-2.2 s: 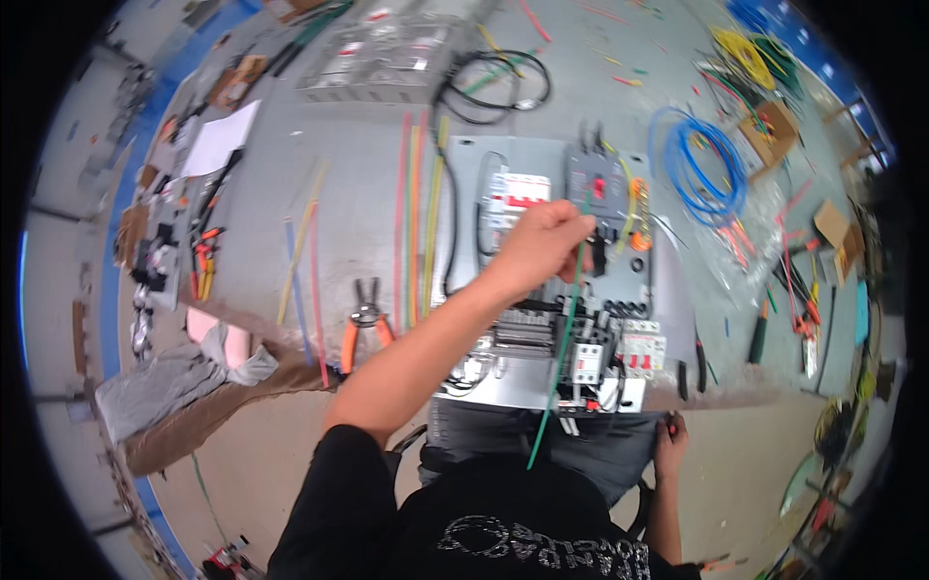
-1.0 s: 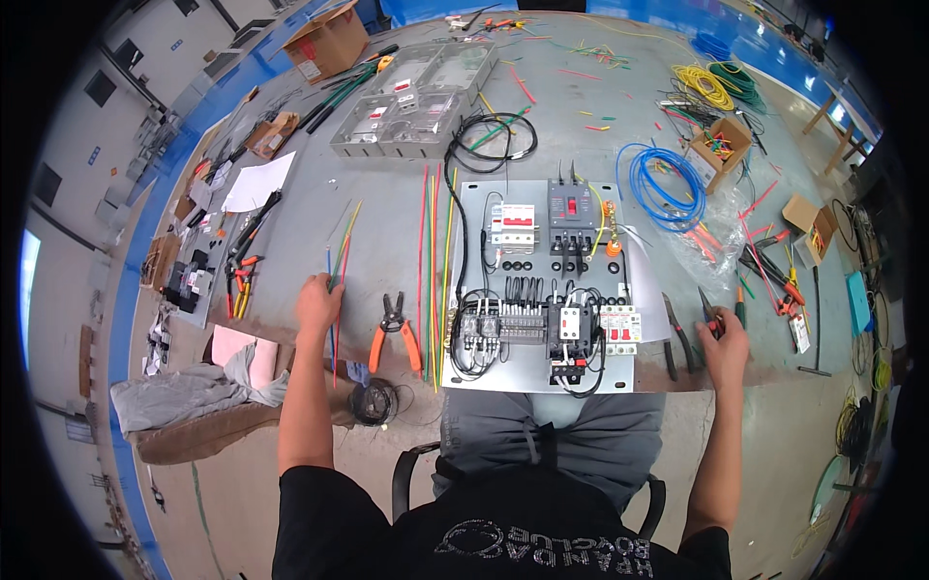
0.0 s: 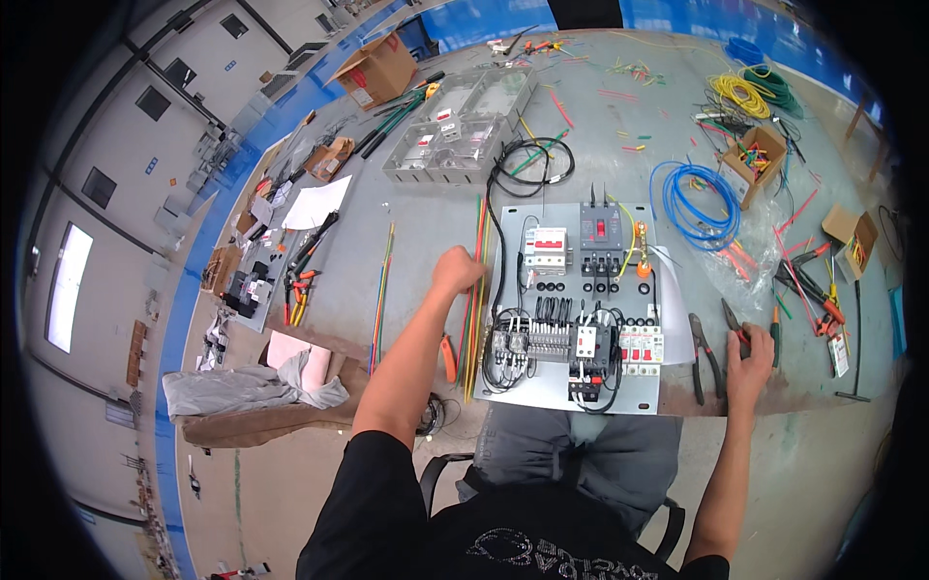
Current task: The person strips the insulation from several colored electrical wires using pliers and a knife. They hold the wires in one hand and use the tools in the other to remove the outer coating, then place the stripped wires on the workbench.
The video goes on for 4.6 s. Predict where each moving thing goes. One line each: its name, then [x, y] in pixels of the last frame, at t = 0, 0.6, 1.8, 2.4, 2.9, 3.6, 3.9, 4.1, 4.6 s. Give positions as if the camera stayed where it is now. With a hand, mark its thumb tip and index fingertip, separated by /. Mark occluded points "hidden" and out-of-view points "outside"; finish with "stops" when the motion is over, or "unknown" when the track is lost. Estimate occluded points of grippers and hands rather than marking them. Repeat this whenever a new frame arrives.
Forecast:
bunch of long red, yellow and green wires: [476, 294] [468, 303] [419, 189] [373, 257] [397, 423] [407, 463] [412, 447] [412, 443] [480, 478]
orange-handled wire stripper: [449, 352] [449, 352] [449, 352] [449, 352] [449, 352] [449, 352] [444, 334] [438, 348] [533, 457]
left hand: [485, 268]/[466, 274] [476, 270]/[469, 271] [402, 185]/[412, 217] [332, 289]/[368, 326] [408, 472]/[418, 467] [412, 453]/[412, 450] [399, 450]/[405, 453] [399, 452]/[403, 459] [508, 519]/[498, 514]
right hand: [736, 337]/[746, 328] [736, 335]/[745, 327] [760, 337]/[767, 329] [434, 403]/[448, 349] [450, 478]/[469, 474] [448, 404]/[469, 386] [458, 345]/[471, 339] [451, 350]/[458, 340] [538, 463]/[531, 472]

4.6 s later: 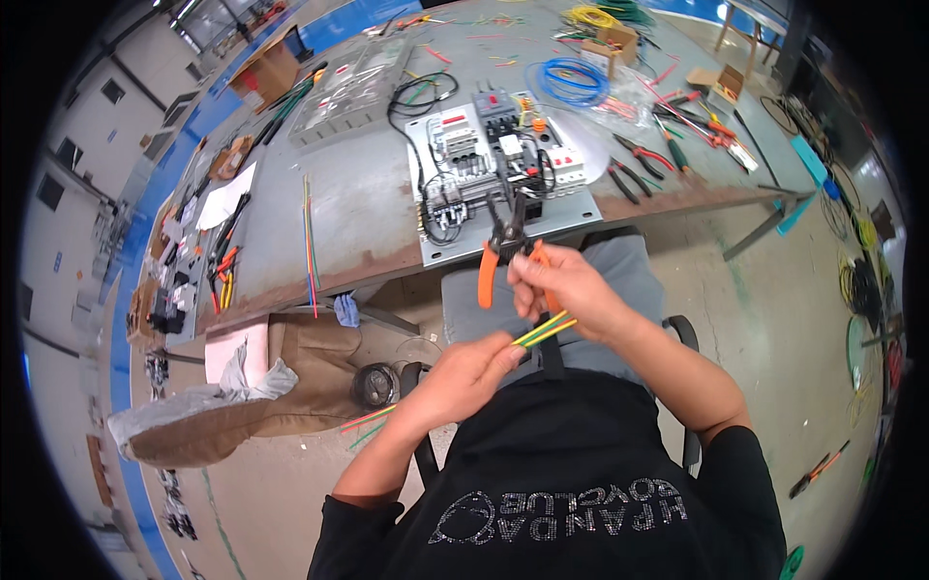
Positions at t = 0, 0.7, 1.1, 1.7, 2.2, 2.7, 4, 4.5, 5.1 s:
bunch of long red, yellow and green wires: [464, 371] [497, 398] [495, 403] [494, 404] [494, 408] [494, 409] [502, 372] [491, 370] [488, 385]
orange-handled wire stripper: [511, 249] [530, 298] [535, 298] [530, 303] [523, 318] [539, 309] [596, 300] [589, 312] [571, 337]
left hand: [518, 351]/[504, 363] [573, 378]/[562, 387] [571, 377]/[560, 387] [568, 377]/[560, 386] [569, 383]/[564, 389] [568, 381]/[560, 386] [543, 344]/[544, 350] [530, 337]/[537, 337] [518, 346]/[530, 336]
right hand: [519, 256]/[516, 278] [536, 308]/[530, 328] [537, 312]/[541, 330] [535, 317]/[539, 332] [530, 333]/[534, 349] [543, 322]/[547, 333] [564, 326]/[563, 314] [562, 339]/[560, 312] [562, 352]/[558, 308]

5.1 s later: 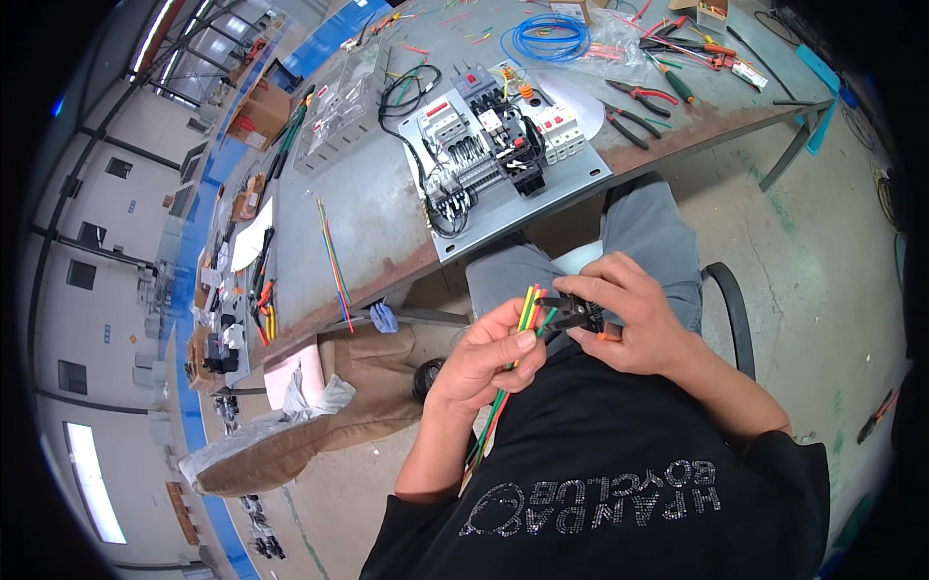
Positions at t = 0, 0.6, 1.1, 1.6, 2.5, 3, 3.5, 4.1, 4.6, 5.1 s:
orange-handled wire stripper: [579, 315] [576, 328] stops
right hand: [582, 329]/[565, 283] [573, 342]/[559, 295] [573, 346]/[557, 299] [573, 346]/[555, 299] [572, 345]/[556, 299] [572, 345]/[556, 299] [573, 348]/[556, 303] [573, 346]/[554, 301] [576, 343]/[556, 302] [588, 334]/[562, 298]

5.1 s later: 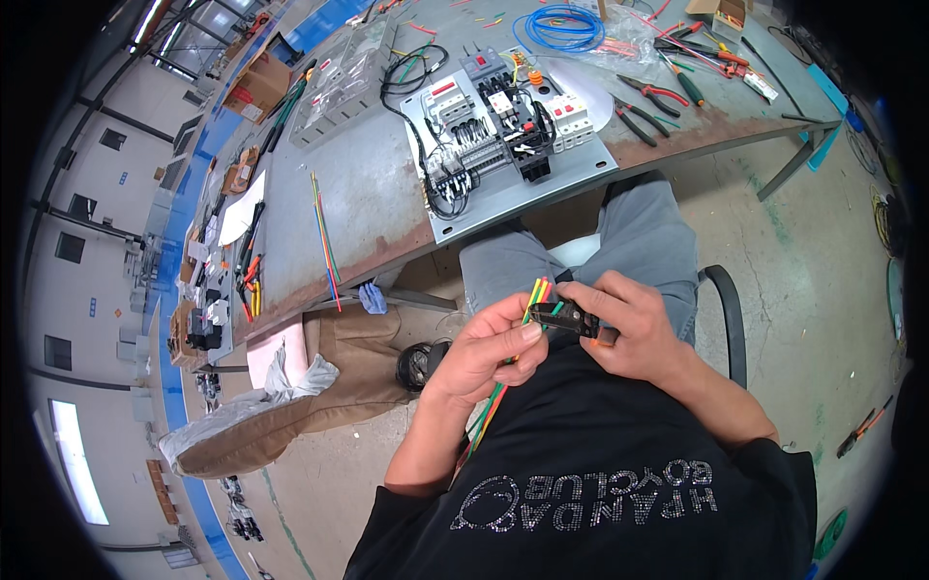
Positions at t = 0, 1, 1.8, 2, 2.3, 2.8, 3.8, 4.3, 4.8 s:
bunch of long red, yellow and green wires: [502, 376] [522, 369] [512, 371] [512, 370] [510, 370] [510, 370] [515, 374] [524, 371] [525, 375]
orange-handled wire stripper: [579, 322] [590, 262] [603, 298] [589, 307] [583, 319] [583, 320] [689, 205] [588, 259] [597, 263]
left hand: [534, 324]/[554, 311] [559, 322]/[573, 325] [539, 325]/[555, 314] [537, 326]/[557, 312] [532, 328]/[554, 309] [534, 327]/[553, 308] [545, 336]/[563, 333] [562, 339]/[573, 333] [558, 336]/[579, 329]
right hand: [588, 327]/[566, 288] [569, 295]/[553, 263] [584, 315]/[572, 280] [585, 323]/[571, 284] [586, 330]/[565, 289] [587, 329]/[565, 291] [648, 223]/[638, 203] [569, 289]/[552, 266] [577, 292]/[559, 271]

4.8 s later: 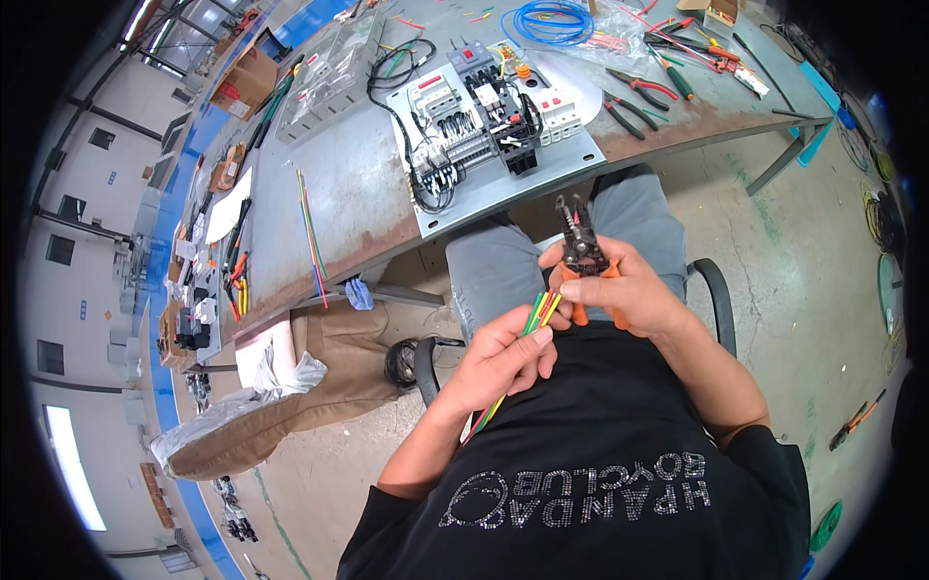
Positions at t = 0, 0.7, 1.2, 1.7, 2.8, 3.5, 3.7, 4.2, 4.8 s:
orange-handled wire stripper: [584, 255] [572, 307] [572, 322] [576, 324] [591, 287] [571, 258] [570, 254] [575, 255] [576, 305]
left hand: [545, 329]/[566, 322] [527, 326]/[547, 301] [529, 334]/[551, 308] [530, 336]/[552, 302] [532, 330]/[548, 329] [546, 333]/[555, 328] [557, 339]/[558, 331] [551, 329]/[566, 330] [526, 320]/[544, 313]
right hand: [563, 285]/[545, 264] [575, 320]/[553, 280] [577, 331]/[547, 289] [578, 331]/[547, 291] [580, 294]/[576, 253] [553, 292]/[536, 271] [556, 284]/[537, 268] [561, 286]/[541, 269] [574, 318]/[557, 281]

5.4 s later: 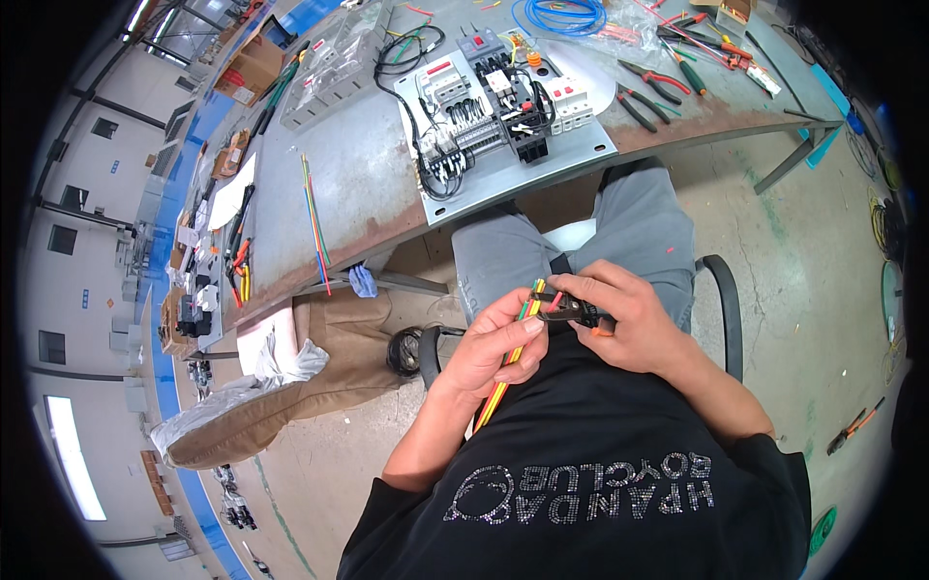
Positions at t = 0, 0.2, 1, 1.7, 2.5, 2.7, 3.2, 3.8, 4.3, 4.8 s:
orange-handled wire stripper: [581, 312] [583, 312] [584, 314] [584, 314] [580, 260] [587, 261] [589, 267] [601, 272] [581, 301] [579, 315]
left hand: [533, 320]/[549, 304] [535, 320]/[550, 305] [534, 319]/[553, 305] [535, 320]/[555, 315] [551, 322]/[563, 321] [558, 324]/[567, 323] [548, 316]/[568, 320] [548, 311]/[561, 307] [537, 311]/[554, 305] [537, 320]/[556, 307]
right hand: [585, 323]/[558, 281] [588, 322]/[559, 281] [583, 322]/[556, 284] [584, 313]/[562, 283] [562, 290]/[543, 261] [566, 291]/[546, 257] [569, 293]/[548, 262] [576, 297]/[560, 266] [587, 312]/[564, 269] [584, 325]/[554, 285]

